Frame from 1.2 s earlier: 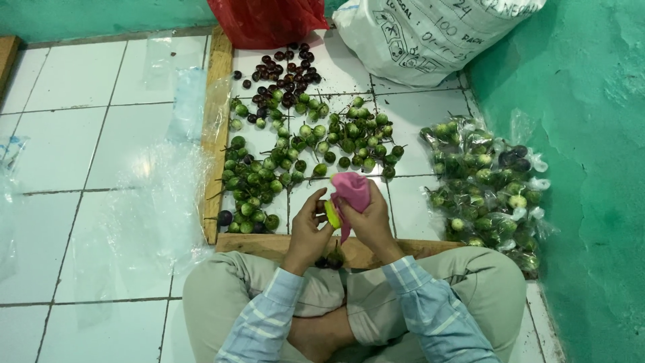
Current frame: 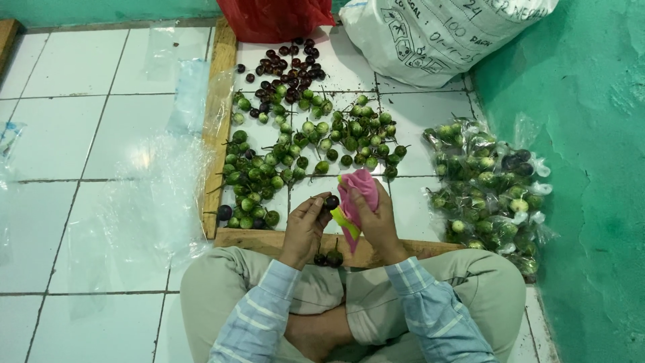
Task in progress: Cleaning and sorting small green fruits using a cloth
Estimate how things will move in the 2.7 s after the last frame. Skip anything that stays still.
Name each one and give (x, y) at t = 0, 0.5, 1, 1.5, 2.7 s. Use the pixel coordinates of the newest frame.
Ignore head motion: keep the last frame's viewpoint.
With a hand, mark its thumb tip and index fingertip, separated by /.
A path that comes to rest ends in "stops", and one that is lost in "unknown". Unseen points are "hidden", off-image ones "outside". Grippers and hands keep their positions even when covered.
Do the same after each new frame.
pink and yellow cloth: (359, 194) (344, 206) (341, 203) (363, 196) (344, 203)
left hand: (322, 200)/(329, 199) (328, 207)/(335, 205) (328, 207)/(336, 208) (335, 211)/(339, 201) (328, 212)/(329, 209)
right hand: (351, 190)/(348, 188) (334, 212)/(337, 199) (323, 212)/(336, 194) (350, 189)/(352, 185) (335, 203)/(339, 196)

